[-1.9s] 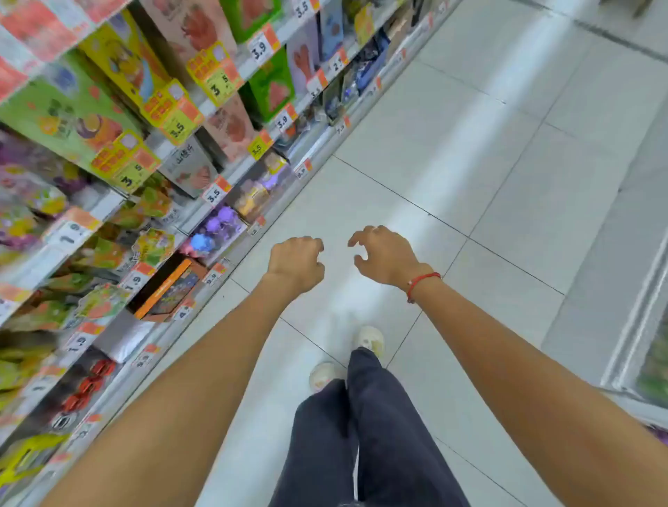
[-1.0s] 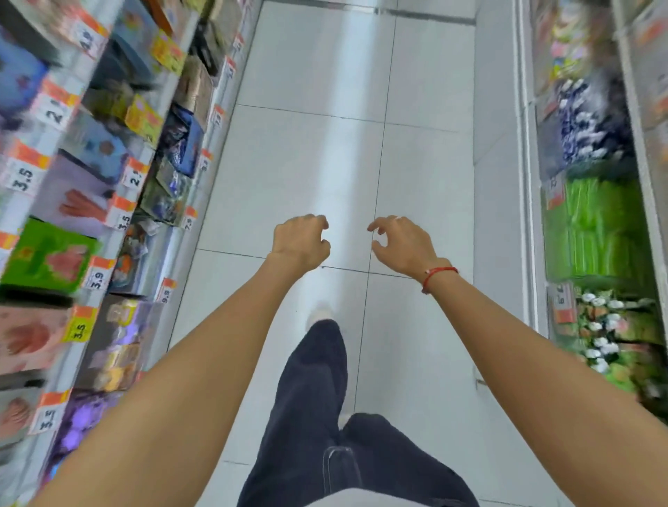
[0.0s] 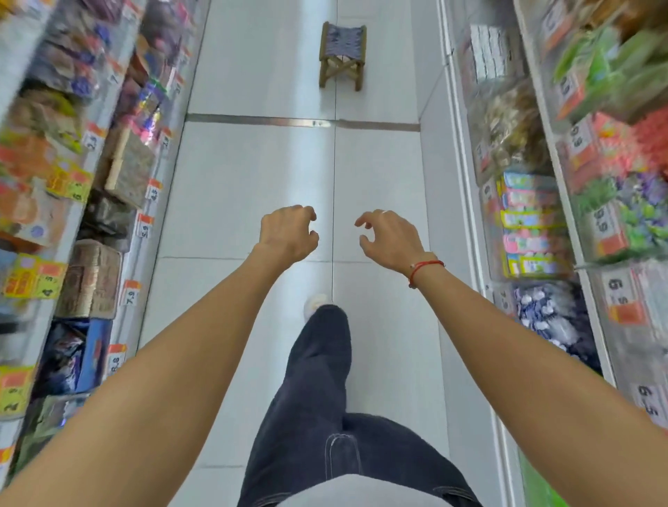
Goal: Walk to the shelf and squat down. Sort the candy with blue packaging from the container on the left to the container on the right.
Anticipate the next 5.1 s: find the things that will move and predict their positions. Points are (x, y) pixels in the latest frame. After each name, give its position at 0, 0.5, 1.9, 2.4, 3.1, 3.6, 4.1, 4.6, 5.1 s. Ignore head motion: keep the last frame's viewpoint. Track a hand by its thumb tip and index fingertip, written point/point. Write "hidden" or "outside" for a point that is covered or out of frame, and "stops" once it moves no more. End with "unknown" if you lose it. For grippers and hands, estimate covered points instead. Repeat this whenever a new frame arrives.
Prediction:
left hand: (311, 227)/(312, 211) (363, 58)/(362, 55) outside outside outside outside outside outside outside
right hand: (364, 233)/(359, 221) (408, 66)/(404, 63) outside outside outside outside outside outside outside

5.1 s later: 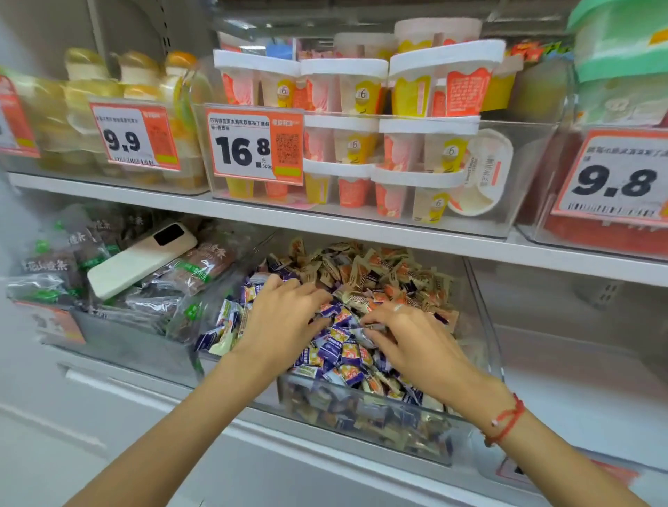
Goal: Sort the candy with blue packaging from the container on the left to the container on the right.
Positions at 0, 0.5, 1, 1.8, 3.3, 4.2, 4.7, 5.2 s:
blue and white wrapped candy: hidden (555, 343) (520, 392) hidden hidden hidden hidden hidden
left hand: (328, 324)/(326, 304) (485, 328)/(494, 301) (420, 334)/(432, 315) (362, 358)/(366, 330) (548, 355)/(549, 333) (335, 345)/(340, 322) (341, 356)/(347, 328) (363, 340)/(356, 312)
right hand: (362, 324)/(354, 315) (562, 341)/(558, 335) (550, 370)/(535, 345) (376, 358)/(359, 326) (559, 353)/(544, 338) (383, 364)/(378, 321) (384, 361)/(365, 342) (469, 337)/(450, 304)

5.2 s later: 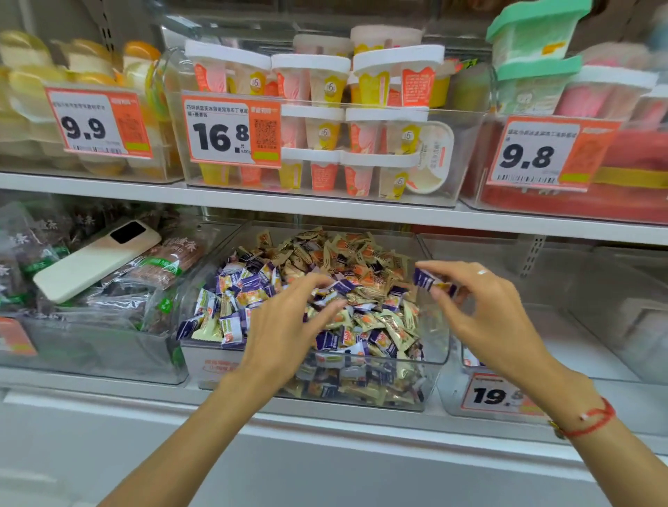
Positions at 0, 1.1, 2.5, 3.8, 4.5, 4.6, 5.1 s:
blue and white wrapped candy: hidden hidden hidden hidden (276, 291) (275, 292) (259, 288)
left hand: (345, 304)/(335, 283) (302, 335)/(319, 323) (309, 278)/(294, 240) (245, 282)/(259, 273) (289, 294)/(287, 278) (288, 295)/(284, 279) (269, 292)/(270, 280)
right hand: (433, 291)/(416, 264) (344, 342)/(330, 321) (352, 298)/(337, 279) (331, 305)/(311, 292) (352, 311)/(335, 300) (345, 310)/(325, 293) (298, 319)/(278, 278)

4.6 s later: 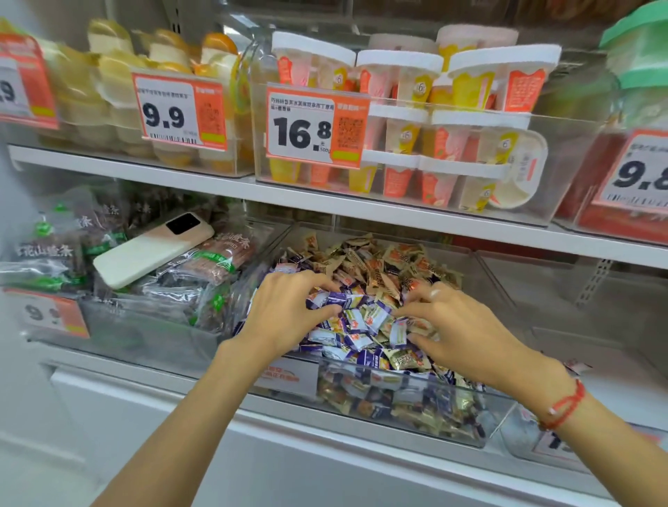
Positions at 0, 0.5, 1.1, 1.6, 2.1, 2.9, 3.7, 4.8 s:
blue and white wrapped candy: (330, 299) (313, 293) (364, 276) (588, 333) hidden hidden hidden hidden
blue and white wrapped candy: hidden hidden (502, 299) (596, 354) hidden hidden hidden hidden
left hand: (344, 304)/(339, 286) (324, 299)/(325, 286) (364, 273)/(366, 266) (592, 320)/(590, 314) (448, 311)/(457, 305) (333, 298)/(337, 287) (364, 324)/(362, 317) (307, 298)/(319, 279)
right hand: (404, 326)/(382, 306) (349, 330)/(330, 285) (476, 310)/(473, 280) (583, 362)/(571, 338) (559, 321)/(540, 308) (381, 322)/(357, 308) (523, 338)/(504, 313) (399, 326)/(394, 319)

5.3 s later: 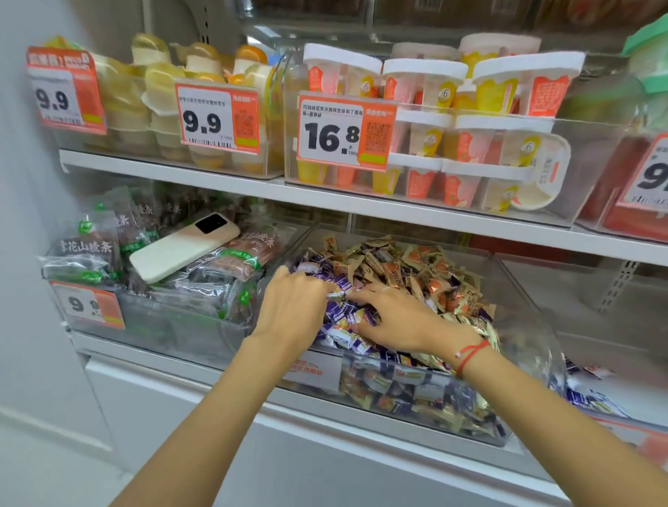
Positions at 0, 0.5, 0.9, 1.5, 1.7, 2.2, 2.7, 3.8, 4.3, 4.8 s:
blue and white wrapped candy: (336, 294) (349, 310) (389, 273) hidden hidden hidden hidden hidden hidden hidden
blue and white wrapped candy: hidden (403, 316) (504, 304) hidden hidden hidden hidden hidden hidden hidden
blue and white wrapped candy: hidden hidden hidden hidden hidden hidden (358, 303) (596, 296) hidden hidden
left hand: (321, 286)/(338, 277) (355, 308)/(359, 288) (400, 278)/(387, 258) (582, 341)/(600, 314) (564, 328)/(586, 306) (349, 316)/(349, 284) (350, 292)/(341, 298) (495, 322)/(503, 316) (587, 339)/(583, 317) (280, 276)/(278, 251)
right hand: (350, 322)/(345, 290) (405, 324)/(398, 298) (489, 316)/(483, 292) (619, 379)/(588, 338) (617, 340)/(591, 320) (428, 326)/(406, 316) (359, 312)/(351, 288) (581, 307)/(576, 275) (611, 340)/(591, 315) (377, 291)/(361, 281)

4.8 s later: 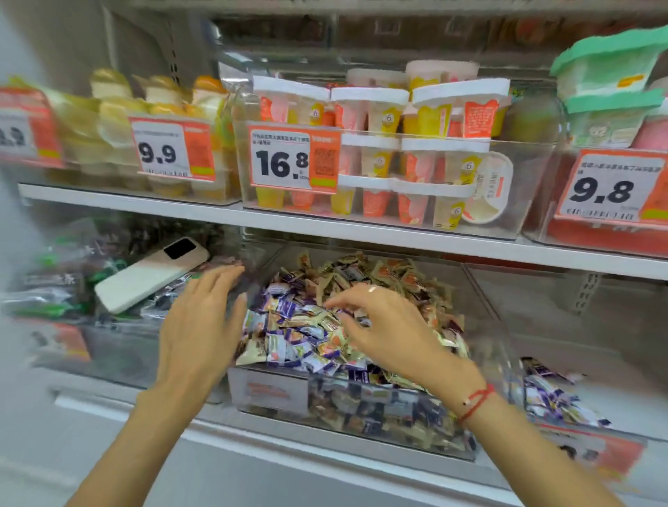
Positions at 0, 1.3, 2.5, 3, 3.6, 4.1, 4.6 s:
blue and white wrapped candy: hidden (406, 329) (583, 339) hidden hidden hidden hidden
blue and white wrapped candy: hidden hidden hidden hidden hidden (413, 334) (452, 335)
left hand: (242, 300)/(240, 274) (317, 327)/(323, 317) (482, 313)/(496, 286) (534, 345)/(547, 311) (337, 330)/(338, 318) (352, 332)/(350, 295) (357, 323)/(356, 310)
right hand: (336, 309)/(322, 300) (404, 347)/(395, 313) (569, 347)/(543, 327) (555, 344)/(534, 326) (419, 335)/(392, 300) (406, 342)/(398, 310) (428, 342)/(426, 301)

